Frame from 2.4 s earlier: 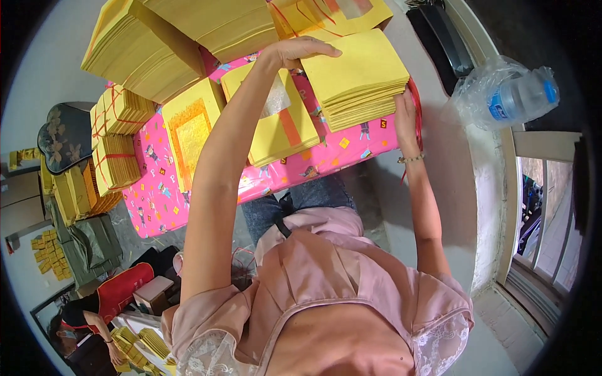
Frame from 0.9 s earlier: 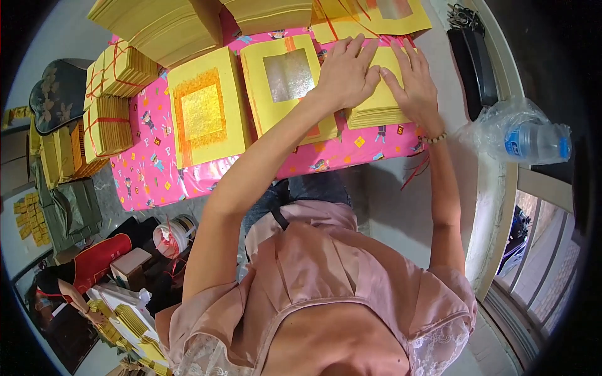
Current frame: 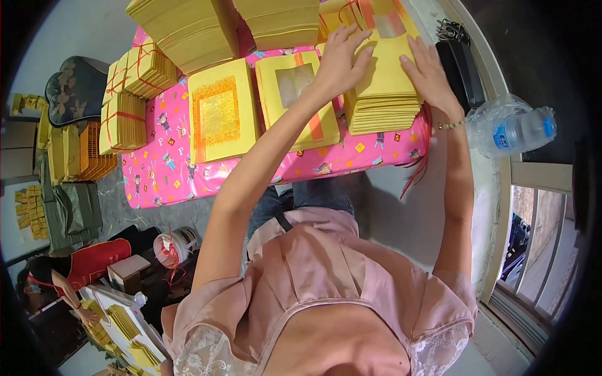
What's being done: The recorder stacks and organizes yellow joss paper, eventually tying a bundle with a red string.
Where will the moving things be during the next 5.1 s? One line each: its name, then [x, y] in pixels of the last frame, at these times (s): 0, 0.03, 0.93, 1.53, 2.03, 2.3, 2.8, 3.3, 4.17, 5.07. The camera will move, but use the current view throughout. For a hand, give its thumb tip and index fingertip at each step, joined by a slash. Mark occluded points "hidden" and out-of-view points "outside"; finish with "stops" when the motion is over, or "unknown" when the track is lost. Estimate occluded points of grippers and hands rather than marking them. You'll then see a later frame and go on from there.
thin batch of gold-foil joss paper: [221, 112] [221, 112] [217, 115] [217, 110] [217, 109] [214, 108] [215, 91] [228, 86] [223, 87] [228, 87]
left hand: [373, 53]/[371, 33] [372, 53]/[370, 32] [223, 162]/[209, 140] [217, 156]/[200, 138] [216, 155]/[200, 137] [212, 152]/[197, 139] [220, 122]/[205, 102] unknown
right hand: [402, 61]/[410, 35] [404, 60]/[412, 34] [254, 153]/[249, 137] [252, 138]/[258, 135] [252, 134]/[260, 133] [251, 132]/[260, 131] [240, 66]/[252, 68] [237, 51]/[243, 51] [225, 66]/[226, 65] [224, 68]/[223, 65]

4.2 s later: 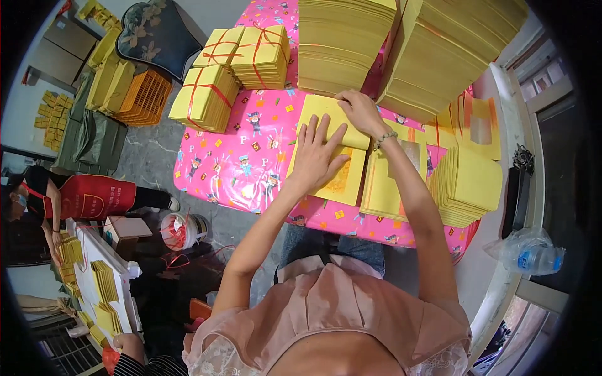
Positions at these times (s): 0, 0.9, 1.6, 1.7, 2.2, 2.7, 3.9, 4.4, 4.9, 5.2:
thin batch of gold-foil joss paper: [335, 122] [335, 123] [335, 121] [336, 121] [335, 119] [334, 121] [334, 119] [335, 117] [351, 162] [384, 182]
right hand: [341, 102]/[340, 99] [339, 103]/[337, 98] [350, 157]/[346, 131] [352, 161]/[347, 135] [342, 163]/[343, 137] [337, 173]/[342, 139] [345, 148]/[347, 131] [346, 143]/[349, 133] [388, 160]/[383, 146] [409, 189]/[404, 181]

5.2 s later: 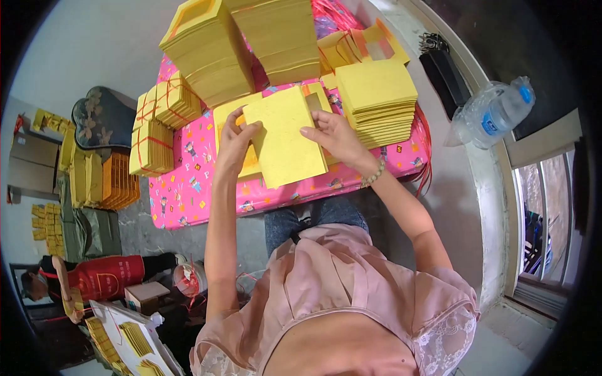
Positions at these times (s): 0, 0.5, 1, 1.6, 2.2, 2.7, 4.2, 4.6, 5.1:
thin batch of gold-foil joss paper: [285, 136] [353, 82] [374, 87] [373, 97] stops
red plastic string: hidden hidden hidden hidden [410, 101] [412, 91] [374, 90] [386, 106] [386, 108]
left hand: [260, 120]/[249, 107] [337, 64]/[339, 58] [365, 67]/[367, 65] [367, 80]/[365, 69] [374, 91]/[378, 84] [374, 92]/[381, 88] [366, 70]/[365, 69] stops
right hand: [302, 128]/[298, 125] [358, 103]/[357, 93] [414, 116]/[414, 109] [395, 101]/[402, 90] [418, 109]/[417, 105] [421, 97]/[424, 103] [382, 103]/[385, 100] [398, 129]/[401, 128] [400, 127]/[395, 130]

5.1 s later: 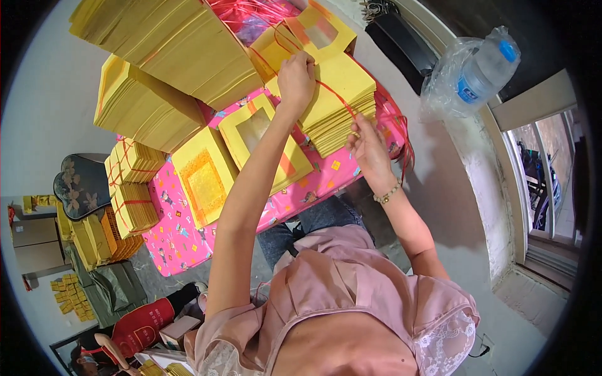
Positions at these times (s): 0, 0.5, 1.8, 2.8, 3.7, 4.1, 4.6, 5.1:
stack of folded yellow joss paper: [329, 106] [329, 106] [331, 105] [332, 97] [249, 129] [250, 121] [257, 129] [259, 132]
thin batch of gold-foil joss paper: [327, 88] [327, 88] [329, 98] [315, 91] hidden hidden hidden hidden
red plastic string: [340, 99] [342, 104] [346, 111] [339, 96] [299, 41] [259, 54] [246, 57] [235, 78]
left hand: [309, 63]/[309, 61] [308, 64]/[306, 60] [322, 84]/[324, 88] [308, 91]/[320, 73] [217, 104]/[218, 105] [208, 122]/[211, 127] [215, 146]/[219, 148] [201, 131]/[204, 128]
right hand: [362, 116]/[357, 121] [352, 141]/[345, 145] [360, 146]/[352, 146] [371, 127]/[361, 124] [280, 67]/[275, 69] [255, 66]/[255, 69] [266, 87]/[271, 89] [263, 96]/[268, 97]

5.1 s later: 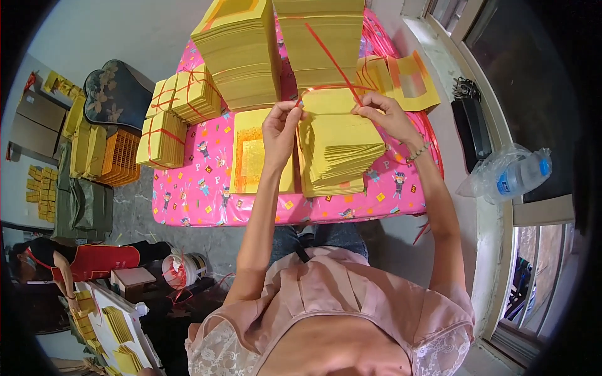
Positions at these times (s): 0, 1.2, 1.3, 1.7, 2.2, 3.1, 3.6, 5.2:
red plastic string: [348, 83] [352, 78] [352, 79] [384, 100] [360, 100] [335, 95] [347, 113] [338, 117]
left hand: [295, 107]/[298, 106] [353, 112]/[352, 108] [355, 113]/[354, 109] [360, 115]/[359, 113] [366, 125]/[353, 117] [358, 108]/[357, 106] [335, 115]/[331, 108] [309, 124]/[313, 120]
right hand: [359, 110]/[361, 113] [359, 103]/[358, 104] [359, 103]/[359, 103] [392, 79]/[390, 83] [360, 84]/[358, 82] [363, 118]/[348, 109] [365, 118]/[351, 114] [356, 121]/[337, 118]

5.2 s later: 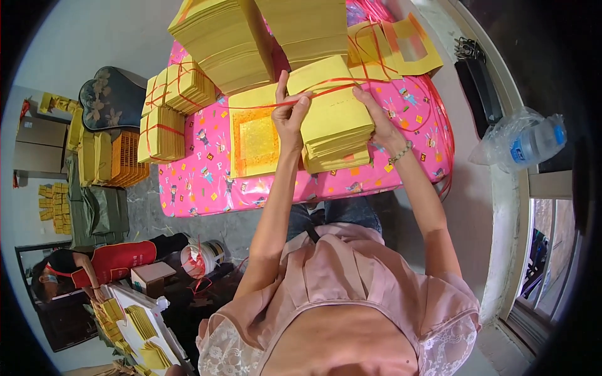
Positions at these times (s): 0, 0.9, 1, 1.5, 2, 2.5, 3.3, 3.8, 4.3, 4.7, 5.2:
red plastic string: [334, 87] [332, 85] [333, 83] [333, 86] [329, 90] [329, 92] [328, 105] [326, 107] [314, 95] [325, 104] [328, 100]
left hand: [304, 98]/[308, 93] [310, 99]/[313, 93] [308, 98]/[311, 93] [300, 85]/[303, 91] [294, 91]/[296, 95] [291, 87]/[297, 93] [313, 63]/[306, 62] [317, 62]/[311, 67] [269, 61]/[269, 67] [273, 106]/[276, 106] [277, 104]/[278, 103]
right hand: [353, 89]/[334, 89] [367, 61]/[356, 58] [377, 64]/[365, 62] [398, 78]/[386, 78] [395, 76]/[385, 76] [408, 95]/[393, 92] [353, 159]/[345, 159] [347, 154]/[343, 153] [371, 133]/[369, 132] [380, 112]/[379, 111] [383, 97]/[379, 97]

